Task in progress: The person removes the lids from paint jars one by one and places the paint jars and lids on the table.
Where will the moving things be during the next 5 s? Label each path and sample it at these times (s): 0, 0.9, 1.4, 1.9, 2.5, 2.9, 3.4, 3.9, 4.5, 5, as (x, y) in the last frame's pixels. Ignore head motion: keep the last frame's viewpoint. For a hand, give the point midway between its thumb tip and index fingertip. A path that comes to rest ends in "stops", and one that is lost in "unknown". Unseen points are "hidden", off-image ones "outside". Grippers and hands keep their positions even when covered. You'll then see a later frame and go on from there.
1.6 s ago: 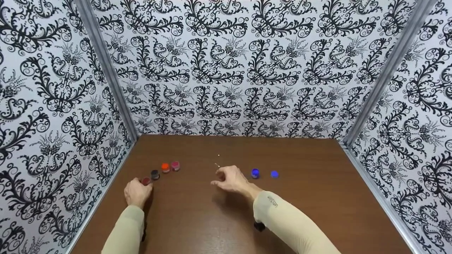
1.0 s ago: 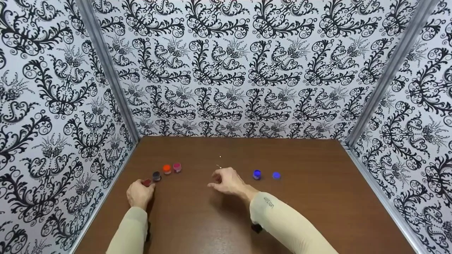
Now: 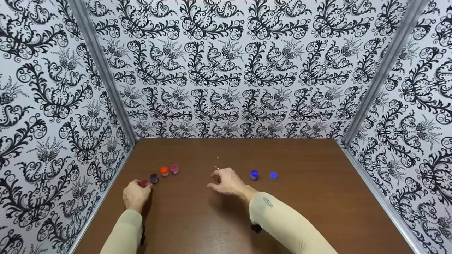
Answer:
red paint jar: (143, 185) (154, 178) (165, 174) (176, 171) (190, 170) (199, 171) (208, 172) (215, 173) (222, 173) (228, 173)
red jar lid: (143, 182) (155, 175) (166, 170) (178, 168) (192, 168) (200, 168) (210, 169) (217, 170) (225, 169) (231, 170)
left hand: (147, 186) (159, 179) (171, 175) (183, 172) (197, 172) (205, 172) (212, 175) (219, 176) (227, 176) (233, 176)
right hand: (211, 184) (208, 179) (207, 177) (205, 176) (206, 174) (207, 173) (212, 173) (218, 174) (224, 173) (230, 174)

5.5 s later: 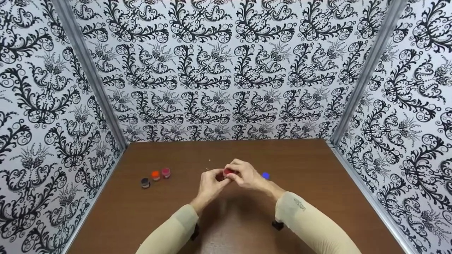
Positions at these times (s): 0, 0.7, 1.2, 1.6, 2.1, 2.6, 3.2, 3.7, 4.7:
red paint jar: (225, 175) (228, 174) (229, 175) (231, 176) stops
red jar lid: (228, 171) (231, 171) (231, 172) (234, 173) stops
left hand: (232, 177) (233, 178) (235, 179) (238, 180) (238, 179) (238, 179) stops
right hand: (227, 176) (231, 175) (232, 177) (233, 177) (235, 176) stops

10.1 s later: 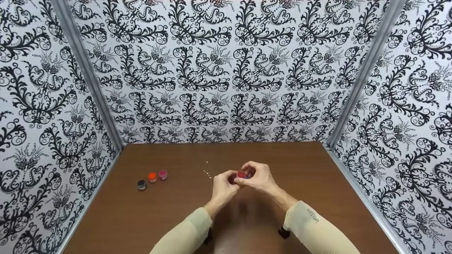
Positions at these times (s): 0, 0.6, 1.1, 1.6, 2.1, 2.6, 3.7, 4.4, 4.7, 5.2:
red paint jar: (238, 179) (238, 180) (238, 179) (241, 180) (243, 181) (244, 184) stops
red jar lid: (242, 174) (241, 176) (241, 174) (247, 170) (256, 170) (262, 175) (267, 186) stops
left hand: (242, 181) (244, 183) (244, 183) (246, 181) (247, 184) (248, 188) (249, 192) stops
right hand: (239, 178) (240, 179) (239, 178) (245, 173) (253, 173) (261, 178) (265, 190) stops

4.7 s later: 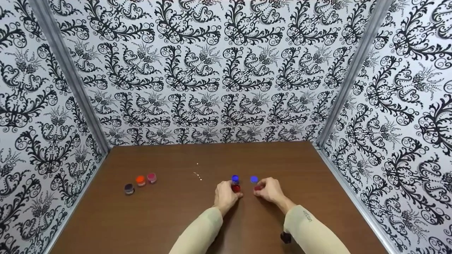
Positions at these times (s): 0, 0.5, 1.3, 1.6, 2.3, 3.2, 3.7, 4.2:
left hand: (241, 193) (238, 194) (220, 188) (212, 185) (187, 185) (155, 186) (142, 184) (134, 187)
right hand: (256, 192) (257, 190) (245, 179) (237, 179) (222, 183) (209, 189) (207, 191) (204, 192)

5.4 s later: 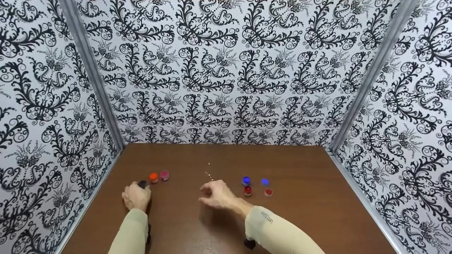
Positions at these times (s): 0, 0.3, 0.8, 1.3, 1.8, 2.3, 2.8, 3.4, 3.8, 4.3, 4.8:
black paint jar with lid: (143, 185) (142, 185) (146, 184) (155, 183) (162, 181) (172, 182) (185, 181) (198, 180) (205, 181) (215, 180) (223, 181)
left hand: (145, 188) (146, 188) (150, 185) (160, 184) (167, 183) (178, 184) (189, 184) (200, 185) (208, 187) (220, 185) (227, 186)
right hand: (201, 197) (196, 199) (190, 197) (190, 190) (191, 186) (191, 185) (194, 182) (201, 183) (207, 184) (216, 183) (224, 185)

